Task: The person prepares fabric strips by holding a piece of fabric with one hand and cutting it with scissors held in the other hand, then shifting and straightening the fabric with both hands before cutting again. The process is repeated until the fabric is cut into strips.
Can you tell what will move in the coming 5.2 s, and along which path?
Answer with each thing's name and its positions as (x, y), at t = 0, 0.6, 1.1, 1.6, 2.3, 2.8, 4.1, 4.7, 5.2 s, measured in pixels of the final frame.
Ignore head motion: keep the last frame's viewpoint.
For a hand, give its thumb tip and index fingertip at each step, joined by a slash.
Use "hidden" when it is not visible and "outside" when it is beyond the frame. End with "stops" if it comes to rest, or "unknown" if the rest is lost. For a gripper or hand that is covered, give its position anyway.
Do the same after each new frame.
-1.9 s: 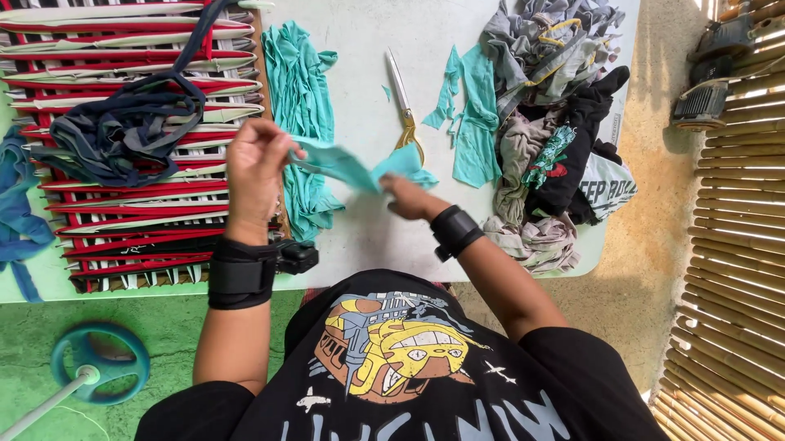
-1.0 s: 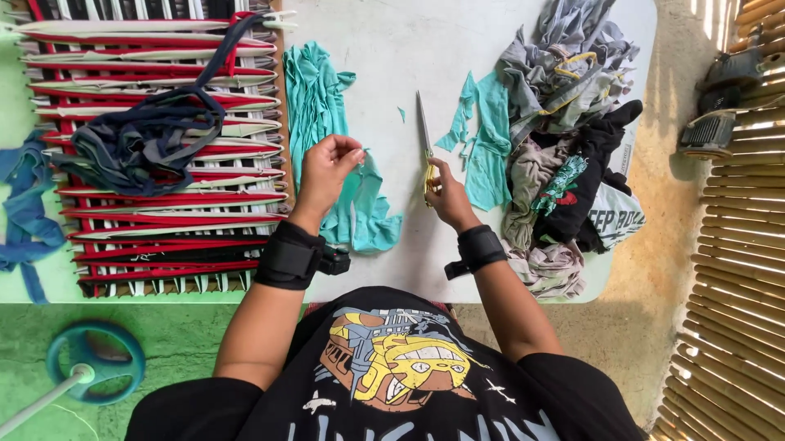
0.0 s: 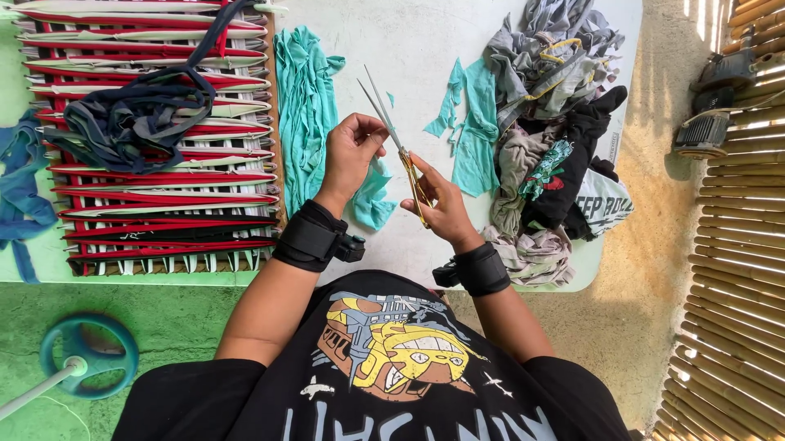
gold-handled scissors: (404, 153) (426, 145) (419, 105) (430, 108) (402, 159) (412, 160) (417, 144) (430, 159) (430, 159)
teal fabric strip: (373, 194) (371, 187) (378, 199) (376, 193) (374, 192) (373, 190) (372, 212) (433, 186) (414, 196)
left hand: (387, 131)/(384, 131) (374, 130)/(372, 128) (393, 161)/(408, 134) (395, 151)/(398, 139) (389, 138)/(384, 132) (380, 142)/(377, 137) (402, 182)/(395, 168) (292, 176)/(286, 177) (340, 177)/(336, 170)
right hand: (399, 206)/(411, 152) (415, 192)/(428, 150) (396, 155)/(419, 116) (407, 156)/(434, 115) (394, 206)/(406, 165) (402, 199)/(416, 168) (397, 193)/(400, 148) (530, 185)/(526, 187) (465, 202)/(478, 178)

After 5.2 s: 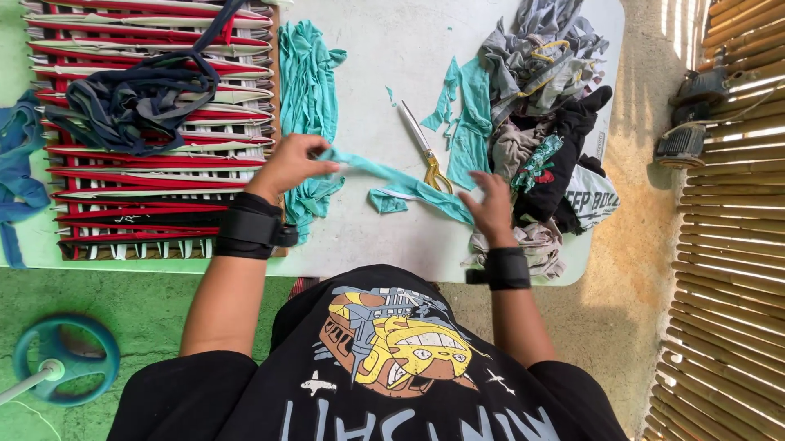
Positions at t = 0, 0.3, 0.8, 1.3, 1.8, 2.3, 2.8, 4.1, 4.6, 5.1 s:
gold-handled scissors: (429, 154) (429, 154) (429, 154) (429, 154) (426, 155) (425, 165) (391, 156) (433, 145) (442, 138) (431, 145)
teal fabric strip: (411, 187) (388, 190) (398, 174) (379, 178) (394, 196) (395, 198) (390, 194) (400, 201) (408, 207) (408, 207)
teal fabric strip: hidden hidden hidden hidden hidden hidden hidden hidden (326, 106) (343, 126)
left hand: (338, 167)/(335, 161) (388, 181)/(385, 172) (351, 161)/(350, 152) (341, 134)/(337, 126) (344, 132)/(345, 126) (359, 128)/(358, 120) (353, 105)/(353, 110) (379, 160)/(376, 153) (321, 146)/(314, 128) (355, 182)/(349, 182)
right hand: (458, 196)/(471, 173) (388, 185)/(388, 149) (422, 178)/(424, 179) (411, 215)/(408, 195) (416, 209)/(408, 203) (429, 199)/(432, 175) (392, 209)/(398, 160) (432, 191)/(440, 160) (447, 192)/(449, 164) (407, 206)/(387, 178)

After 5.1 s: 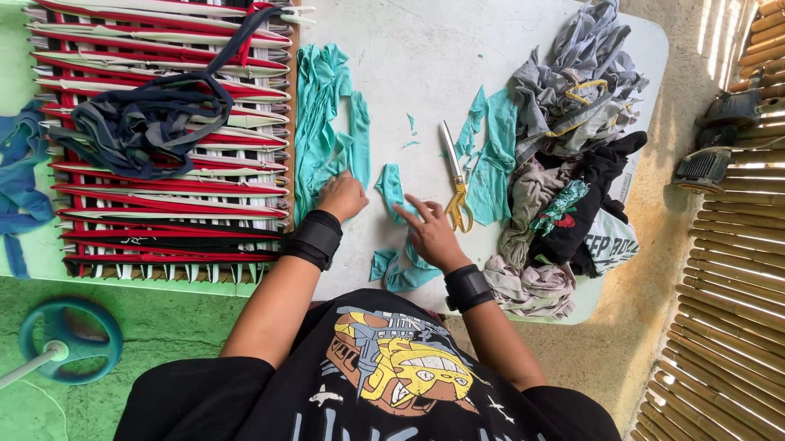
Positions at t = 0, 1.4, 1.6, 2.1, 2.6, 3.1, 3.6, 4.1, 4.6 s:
teal fabric strip: (356, 141) (391, 152) (390, 134) (429, 139) (432, 121) (424, 132) (408, 135) (400, 152) (404, 154)
left hand: (364, 199)/(359, 199) (377, 187)/(385, 167) (368, 204)/(374, 201) (350, 211)/(354, 222) (359, 218)/(366, 216) (360, 211)/(363, 183) (351, 176)/(375, 175) (356, 161)/(366, 161) (354, 166)/(360, 147)
right hand: (417, 231)/(398, 203) (418, 110)/(418, 117) (447, 75)/(443, 81) (505, 45)/(500, 32) (494, 44)/(533, 8) (478, 64)/(512, 24) (433, 108)/(445, 75) (457, 204)/(461, 191) (448, 219)/(459, 200)

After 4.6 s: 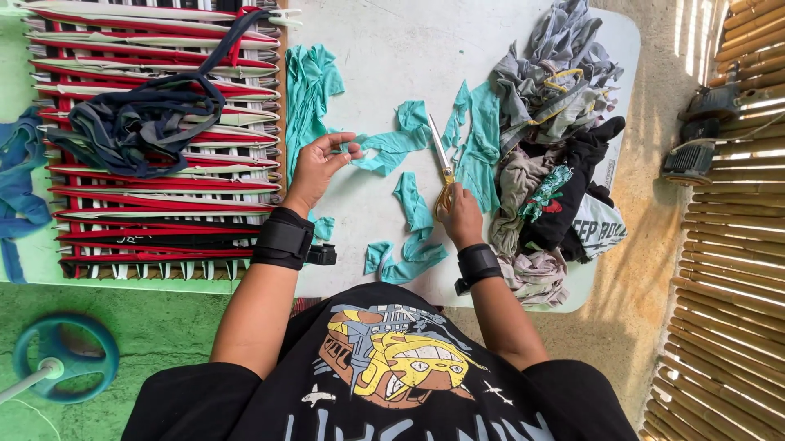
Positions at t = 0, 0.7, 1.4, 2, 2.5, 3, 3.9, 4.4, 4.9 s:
gold-handled scissors: (448, 173) (454, 187) (399, 211) (423, 182) (453, 184) (455, 171) (478, 202) stops
teal fabric strip: (395, 142) (391, 142) (391, 147) (387, 145) (392, 147) (401, 148) (415, 149) (415, 156) (406, 162)
left hand: (347, 155)/(352, 137) (347, 160)/(348, 119) (368, 183)/(379, 149) (371, 191)/(379, 177) (362, 146)/(364, 140) (388, 148)/(390, 149) (348, 197)/(347, 204) (372, 202)/(369, 172) (413, 136)/(409, 131)
right hand: (442, 209)/(452, 189) (452, 216)/(465, 179) (423, 235)/(408, 204) (425, 211)/(425, 184) (453, 215)/(458, 179) (428, 185)/(442, 157) (519, 72)/(516, 77) (454, 98)/(444, 106) (433, 105)/(424, 120)

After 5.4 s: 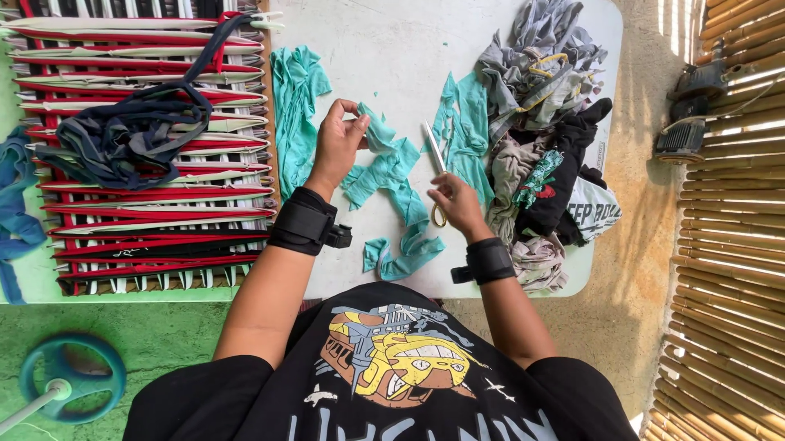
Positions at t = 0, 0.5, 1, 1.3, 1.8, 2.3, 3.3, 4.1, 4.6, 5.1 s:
gold-handled scissors: (440, 169) (440, 169) (440, 169) (448, 181) (453, 181) (483, 200) (442, 167) (482, 172) (453, 125) (443, 129)
left hand: (368, 117)/(361, 114) (384, 126)/(378, 122) (365, 119)/(357, 117) (358, 100)/(353, 98) (356, 109)/(349, 109) (365, 102)/(360, 101) (365, 110)/(360, 109) (373, 120)/(372, 119) (396, 160)/(394, 158) (404, 172)/(404, 153)
right hand: (429, 191)/(436, 185) (407, 144)/(405, 144) (434, 184)/(443, 181) (438, 221)/(447, 211) (445, 213)/(450, 184) (412, 214)/(411, 173) (395, 212)/(402, 171) (404, 202)/(418, 161) (403, 163)/(420, 119) (407, 161)/(421, 123)

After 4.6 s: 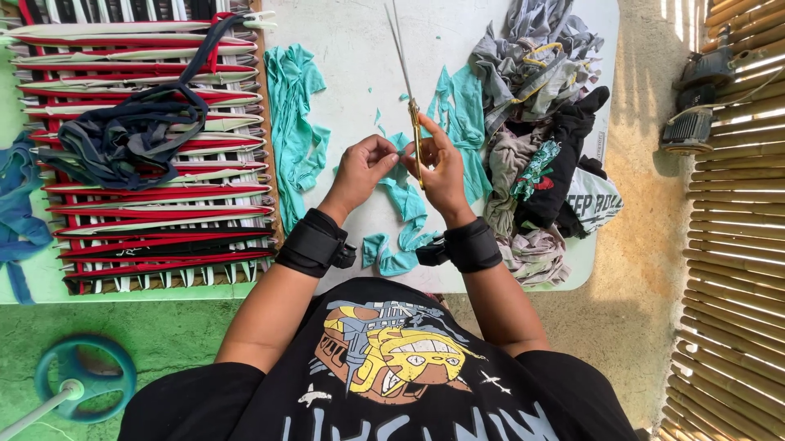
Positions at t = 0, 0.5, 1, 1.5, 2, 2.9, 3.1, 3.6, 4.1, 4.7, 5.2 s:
gold-handled scissors: (413, 108) (419, 107) (417, 108) (416, 103) (418, 101) (419, 102) (404, 142) (395, 159) (394, 153) stops
teal fabric strip: (395, 162) (396, 160) (395, 158) (391, 154) (391, 158) (388, 162) (380, 162) (373, 168) stops
left hand: (395, 157)/(393, 155) (403, 169)/(403, 149) (395, 162)/(395, 157) (398, 160)/(391, 152) (396, 155)/(395, 141) (389, 151)/(388, 145) (373, 131)/(370, 127) (374, 131)/(369, 126) (374, 129)/(374, 128) (377, 124)/(377, 121) (370, 126)/(368, 122)
right hand: (402, 160)/(419, 115) (405, 157)/(420, 119) (405, 160)/(420, 117) (402, 158)/(420, 111) (400, 155)/(423, 110) (399, 154)/(426, 111) (399, 187)/(413, 144) (387, 209)/(401, 158) (388, 204)/(402, 158) (388, 201)/(403, 157) (390, 196)/(401, 158)

